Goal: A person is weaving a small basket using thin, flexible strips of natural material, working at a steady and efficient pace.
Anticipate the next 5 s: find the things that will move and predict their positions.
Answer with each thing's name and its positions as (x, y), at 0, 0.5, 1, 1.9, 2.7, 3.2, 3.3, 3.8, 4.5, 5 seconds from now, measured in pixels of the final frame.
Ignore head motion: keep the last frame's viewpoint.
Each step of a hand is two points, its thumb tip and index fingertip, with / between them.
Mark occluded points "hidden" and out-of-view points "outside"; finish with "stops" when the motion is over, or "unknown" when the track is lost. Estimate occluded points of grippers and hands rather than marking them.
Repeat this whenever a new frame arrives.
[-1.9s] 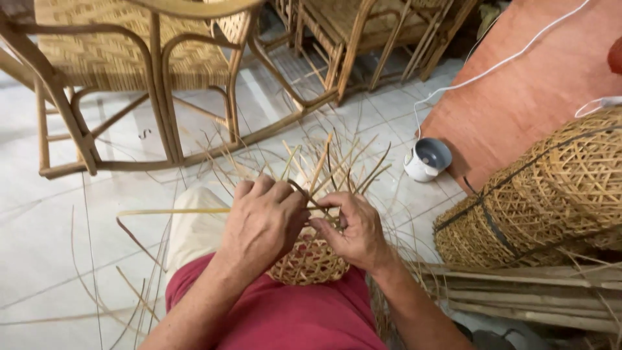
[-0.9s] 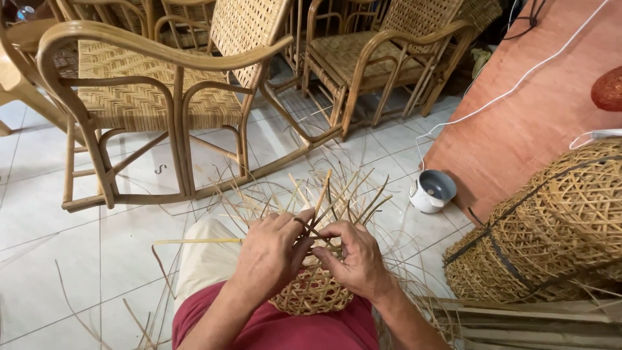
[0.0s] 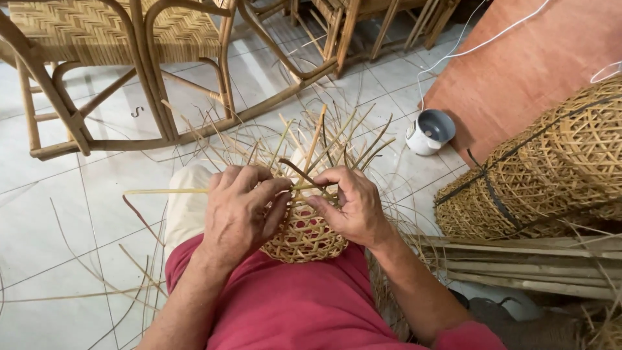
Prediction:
long yellow weaving strip: (199, 191) (206, 182) (208, 186) (208, 184) (215, 177) (206, 188) (198, 201) (191, 202) (205, 191) (208, 195)
left hand: (287, 194)/(286, 186) (302, 194)/(302, 178) (294, 189)/(300, 175) (298, 190)/(311, 186) (304, 193)/(317, 187) (301, 196)/(305, 189) (298, 199)/(303, 190) (295, 184)/(304, 181) (301, 199)/(291, 202) (307, 202)/(296, 204)
right hand: (306, 197)/(316, 179) (307, 197)/(315, 178) (308, 196)/(318, 183) (314, 182)/(313, 179) (321, 173)/(324, 187) (322, 174)/(324, 171) (319, 175)/(321, 171) (319, 174)/(323, 190) (324, 172)/(336, 194) (319, 175)/(338, 197)

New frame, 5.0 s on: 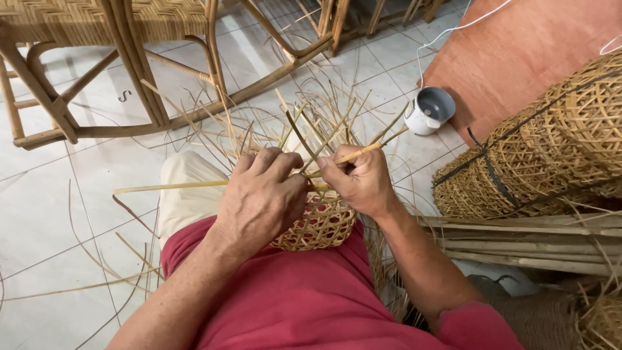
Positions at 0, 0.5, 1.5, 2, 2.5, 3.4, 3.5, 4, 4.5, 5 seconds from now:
small woven basket: (311, 214) (316, 216) (315, 214) (305, 206) (299, 210) (306, 209) (304, 207) (299, 210) (300, 206) (307, 211)
long yellow weaving strip: (199, 185) (205, 184) (208, 176) (201, 174) (198, 176) (210, 174) (207, 175) (214, 209) (203, 199) (195, 166)
left hand: (305, 189)/(294, 191) (311, 193)/(301, 195) (309, 193)/(310, 174) (302, 193)/(295, 159) (293, 193)/(308, 149) (293, 211)/(297, 200) (294, 205)/(295, 194) (285, 171)/(286, 169) (294, 212)/(304, 198) (296, 180)/(305, 167)
right hand: (317, 160)/(337, 183) (327, 175)/(320, 166) (324, 177)/(320, 167) (344, 180)/(343, 168) (310, 180)/(302, 169) (309, 173)/(300, 171) (310, 172)/(300, 170) (302, 176)/(291, 173) (318, 179)/(317, 169) (314, 178)/(322, 178)

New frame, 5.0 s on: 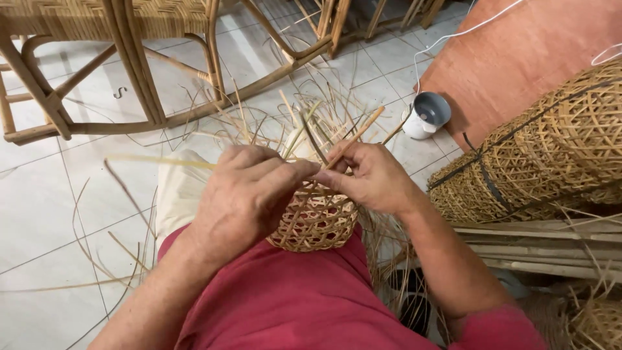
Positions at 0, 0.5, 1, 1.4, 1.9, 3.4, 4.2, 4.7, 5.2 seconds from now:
long yellow weaving strip: (199, 164) (200, 162) (187, 171) (174, 176) (150, 192) (215, 177) (210, 169) stops
left hand: (301, 180)/(311, 168) (301, 172)/(299, 147) (301, 171)/(305, 164) (324, 176)/(324, 171) (309, 169)/(306, 171) (297, 229)/(292, 222) (278, 191)/(265, 164) (300, 185)/(304, 168) (286, 173)/(296, 167)
right hand: (317, 179)/(325, 180) (319, 185)/(317, 186) (311, 188)/(316, 181) (309, 187)/(314, 184) (308, 177)/(312, 187) (321, 190)/(332, 206) (327, 181)/(327, 193) (327, 175)/(320, 183) (318, 177)/(311, 178)

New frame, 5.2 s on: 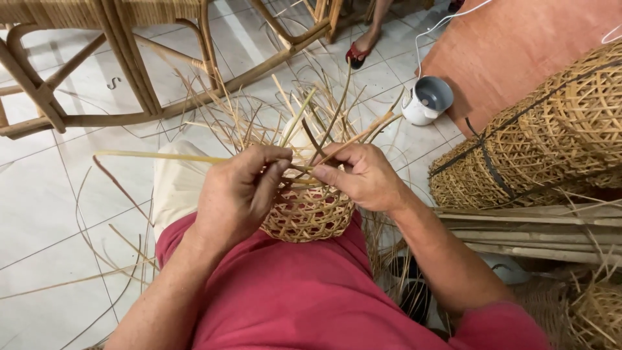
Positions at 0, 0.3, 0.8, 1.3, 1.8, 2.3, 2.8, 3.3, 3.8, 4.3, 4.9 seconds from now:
small woven basket: (305, 201) (303, 198) (295, 174) (260, 171) (255, 170) (262, 186) (274, 196) (276, 195) stops
long yellow weaving strip: (202, 158) (199, 153) (209, 186) (174, 218) (143, 215) (157, 198) (239, 179) (191, 164) (179, 187) (177, 181) (178, 195)
left hand: (279, 163)/(290, 156) (272, 151)/(279, 144) (274, 224)/(265, 201) (243, 226)/(229, 190) (248, 212)/(237, 201) (269, 189)/(251, 181) (248, 187)/(243, 178) (249, 187)/(248, 175) (271, 169)/(281, 148) (271, 168)/(279, 167) (266, 156)/(271, 160)
right hand: (314, 166)/(307, 167) (311, 165)/(308, 159) (330, 174)/(326, 175) (348, 173)/(335, 156) (322, 166)/(327, 106) (297, 184)/(280, 166) (302, 175)/(301, 145) (297, 176)/(303, 150) (295, 172)/(299, 154) (293, 172)/(293, 167) (288, 167)/(278, 166)

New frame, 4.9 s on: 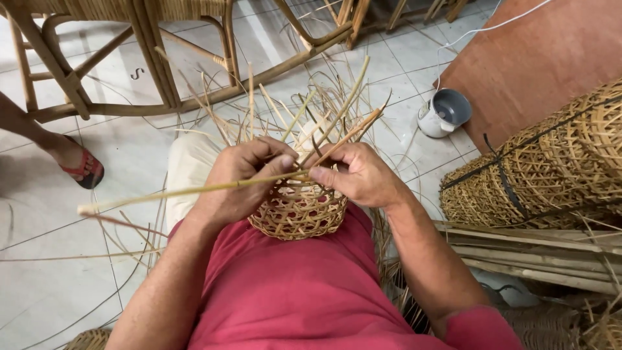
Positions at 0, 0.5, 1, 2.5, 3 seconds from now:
small woven basket: (298, 201) (301, 203) (303, 202) (308, 200) (312, 202)
long yellow weaving strip: (202, 190) (201, 186) (203, 181) (193, 159) (210, 161)
left hand: (289, 158)/(294, 163) (290, 167)/(290, 165) (296, 169)/(299, 161) (288, 174)/(285, 161) (300, 175)/(301, 170)
right hand: (311, 171)/(300, 169) (312, 171)/(303, 174) (311, 169)/(303, 172) (321, 161)/(320, 178) (331, 152)/(316, 159)

